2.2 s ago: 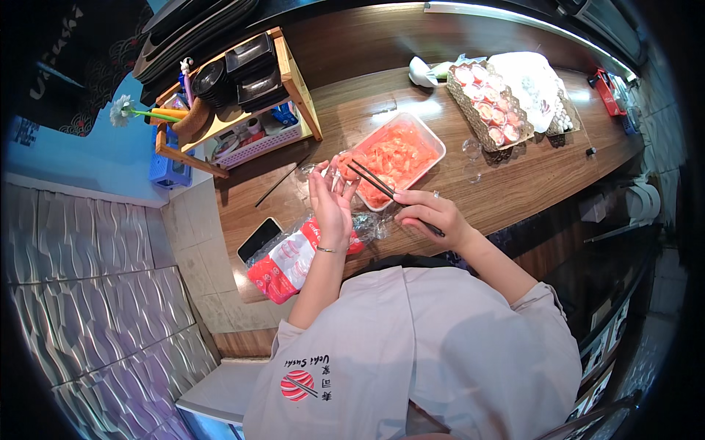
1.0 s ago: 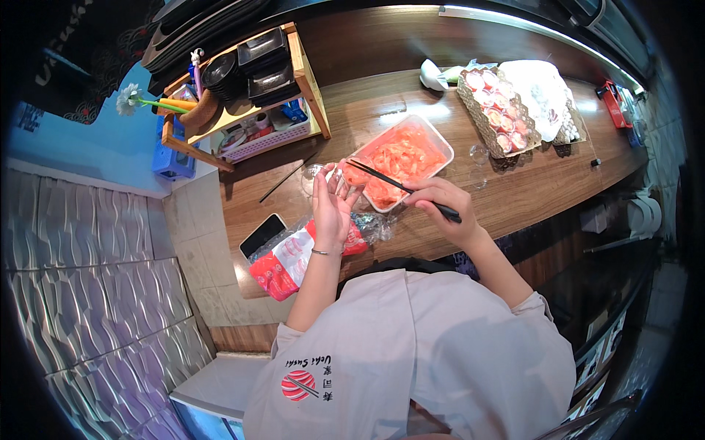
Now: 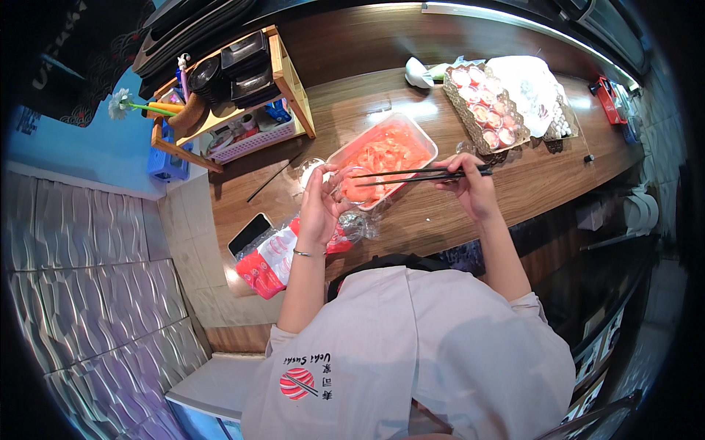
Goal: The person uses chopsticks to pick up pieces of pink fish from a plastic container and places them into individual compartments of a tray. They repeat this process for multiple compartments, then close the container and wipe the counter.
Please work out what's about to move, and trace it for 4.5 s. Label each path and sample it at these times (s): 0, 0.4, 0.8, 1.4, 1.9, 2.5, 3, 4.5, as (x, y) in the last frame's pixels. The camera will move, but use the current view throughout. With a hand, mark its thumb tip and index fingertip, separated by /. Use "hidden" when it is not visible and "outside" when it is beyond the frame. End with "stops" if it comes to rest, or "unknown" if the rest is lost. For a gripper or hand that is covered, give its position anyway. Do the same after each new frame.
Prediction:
pair of black chopsticks: (421, 175) (461, 175) (532, 134) (505, 183) (507, 170) (498, 164) (438, 163) (434, 149)
small clear lidded cup: (357, 186) (401, 195) (426, 172) (466, 157) (474, 152) (461, 146) (395, 152) (383, 152)
left hand: (316, 171)/(333, 167) (364, 172)/(381, 172) (394, 151)/(407, 146) (451, 137)/(447, 128) (480, 146)/(471, 126) (469, 145)/(462, 127) (390, 146)/(390, 138) (390, 157)/(380, 142)
right hand: (467, 157)/(451, 171) (493, 147)/(484, 164) (566, 131)/(552, 141) (481, 150)/(476, 174) (484, 131)/(479, 157) (474, 147)/(474, 157) (405, 151)/(407, 157) (401, 148)/(398, 139)

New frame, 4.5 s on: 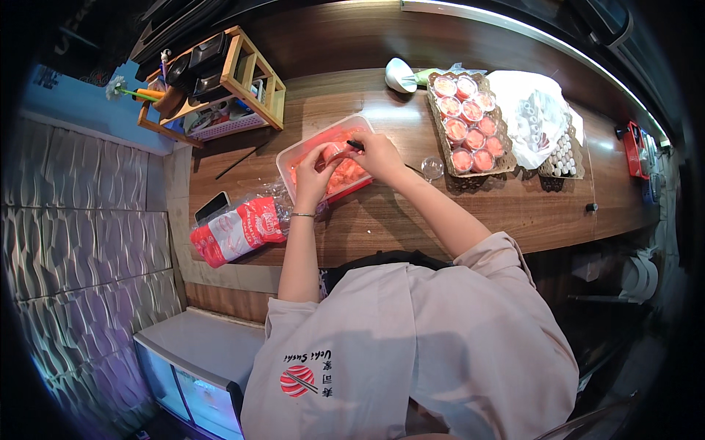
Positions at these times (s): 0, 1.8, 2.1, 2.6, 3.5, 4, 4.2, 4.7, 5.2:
pair of black chopsticks: (388, 161) (504, 142) (498, 143) (540, 156) (355, 163) (341, 183) (354, 180) (369, 160) (359, 166)
small clear lidded cup: (336, 154) (486, 139) (486, 128) (478, 135) stops
small clear lidded cup: (432, 168) (437, 166) (433, 169) (377, 188) (253, 213) (248, 198) (252, 197) (258, 184) (281, 167)
left hand: (339, 161)/(334, 144) (422, 176)/(422, 157) (430, 181)/(432, 155) (389, 202)/(376, 174) (272, 218)/(252, 196) (263, 202)/(248, 183) (269, 201)/(254, 181) (280, 192)/(259, 165) (312, 181)/(285, 141)
right hand: (351, 154)/(352, 144) (497, 139)/(501, 144) (488, 139)/(490, 144) (575, 145)/(551, 136) (352, 150)/(350, 154) (339, 172)/(338, 182) (359, 166)/(354, 177) (399, 142)/(387, 159) (395, 149)/(383, 165)

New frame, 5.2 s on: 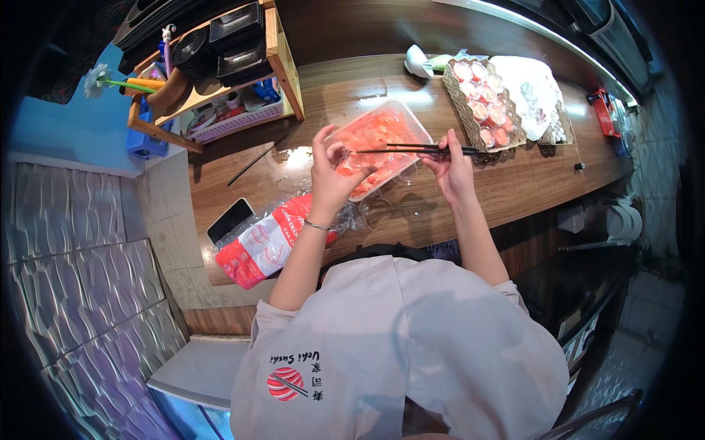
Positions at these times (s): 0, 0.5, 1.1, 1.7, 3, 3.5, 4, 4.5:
pair of black chopsticks: (419, 148) (423, 141) (417, 139) (418, 142) (433, 144) (441, 138) (422, 150) (429, 145)
small clear lidded cup: (344, 156) (356, 163) (341, 163) (335, 158) (303, 182) (323, 171) (356, 162) (359, 162)
left hand: (371, 169)/(333, 128) (380, 173)/(344, 133) (367, 174)/(324, 134) (358, 167)/(316, 132) (317, 189)/(283, 171) (337, 180)/(303, 156) (374, 169)/(344, 139) (377, 169)/(341, 138)
right hand: (455, 131)/(443, 146) (436, 115)/(428, 135) (443, 120)/(431, 136) (440, 127)/(427, 134) (431, 136)/(429, 142) (446, 126)/(438, 133) (437, 131)/(425, 141) (455, 129)/(441, 137)

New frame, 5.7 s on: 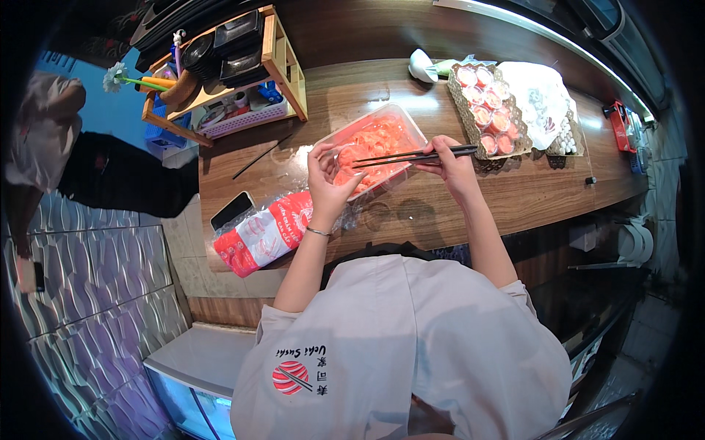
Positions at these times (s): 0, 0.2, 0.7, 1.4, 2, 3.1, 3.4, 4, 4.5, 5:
pair of black chopsticks: (415, 156) (411, 154) (431, 146) (433, 144) (416, 151) (422, 151) (420, 156) (452, 171) (440, 182) (443, 185)
small clear lidded cup: (348, 162) (343, 164) (308, 167) (325, 164) (355, 160) (357, 165) (360, 163) (371, 151) (403, 161) (409, 161)
left hand: (365, 174)/(332, 146) (359, 174)/(326, 149) (323, 177)/(291, 159) (339, 175)/(308, 152) (373, 168)/(345, 138) (376, 172)/(350, 139) (375, 174)/(349, 140) (390, 159)/(362, 122) (414, 180)/(394, 139) (402, 151)/(410, 139)
right hand: (436, 138)/(426, 149) (431, 138)/(421, 148) (432, 137)/(427, 141) (447, 129)/(438, 139) (434, 136)/(424, 145) (446, 137)/(433, 146) (442, 141)/(428, 149) (442, 168)/(443, 161) (412, 167)/(412, 153) (413, 170)/(416, 155)

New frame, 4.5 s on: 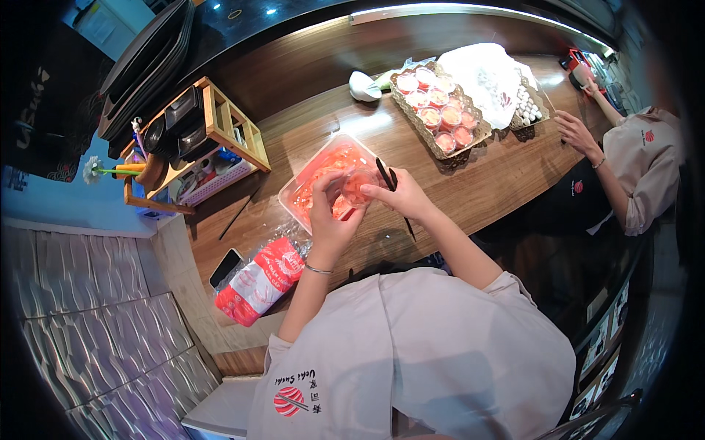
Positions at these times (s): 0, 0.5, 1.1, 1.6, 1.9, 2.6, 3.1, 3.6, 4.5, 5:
pair of black chopsticks: (395, 198) (398, 201) (384, 203) (383, 197) (384, 193) (384, 192) (381, 187) (377, 191) (418, 141) (468, 99)
small clear lidded cup: (354, 189) (359, 188) (351, 185) (345, 185) (347, 184) (351, 185) (351, 190) (349, 192) (394, 145) (454, 103)
left hand: (368, 205)/(338, 172) (348, 182)/(353, 167) (336, 182)/(341, 168) (332, 179)/(336, 170) (337, 178)/(339, 168) (338, 179)/(345, 168) (345, 183)/(351, 169) (338, 181)/(348, 175) (349, 178)/(341, 162) (269, 226)/(259, 216)
right hand: (363, 192)/(363, 179) (364, 196)/(366, 180) (352, 183)/(359, 180) (351, 184)/(356, 177) (355, 180)/(360, 177) (355, 177)/(357, 173) (356, 183)/(360, 179) (354, 190)/(361, 185) (406, 139)/(408, 138) (461, 101)/(468, 101)

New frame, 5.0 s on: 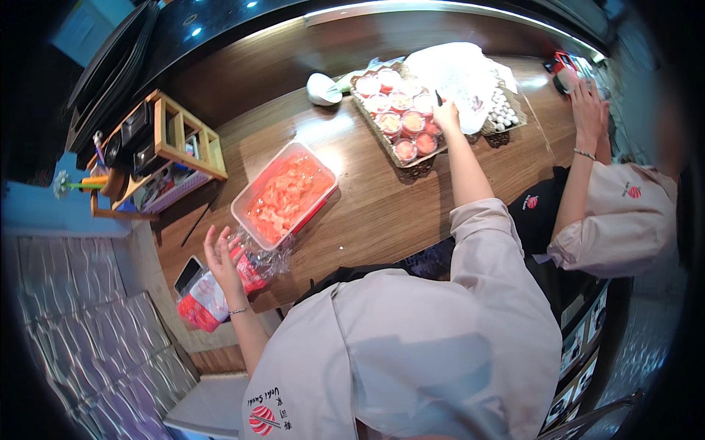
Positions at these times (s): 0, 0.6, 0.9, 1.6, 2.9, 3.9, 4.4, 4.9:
pair of black chopsticks: (441, 102) (411, 124) (303, 234) (262, 264) hidden hidden hidden hidden
red and white plastic bag of cups: (226, 286) (224, 286) (225, 295) (234, 306) (229, 294) (240, 284) (249, 288) (247, 289)
left hand: (221, 238)/(214, 226) (252, 286)/(235, 257) (251, 293)/(246, 288) (256, 307)/(251, 309) (259, 296)/(232, 278) (265, 283)/(250, 267) (274, 287)/(260, 272) (274, 292)/(262, 274)
right hand: (433, 104)/(440, 104) (390, 127)/(395, 129) (296, 240)/(295, 239) (265, 285)/(273, 270) (252, 286)/(258, 273) (265, 283)/(267, 263) (276, 285)/(276, 269) (286, 281)/(290, 266)

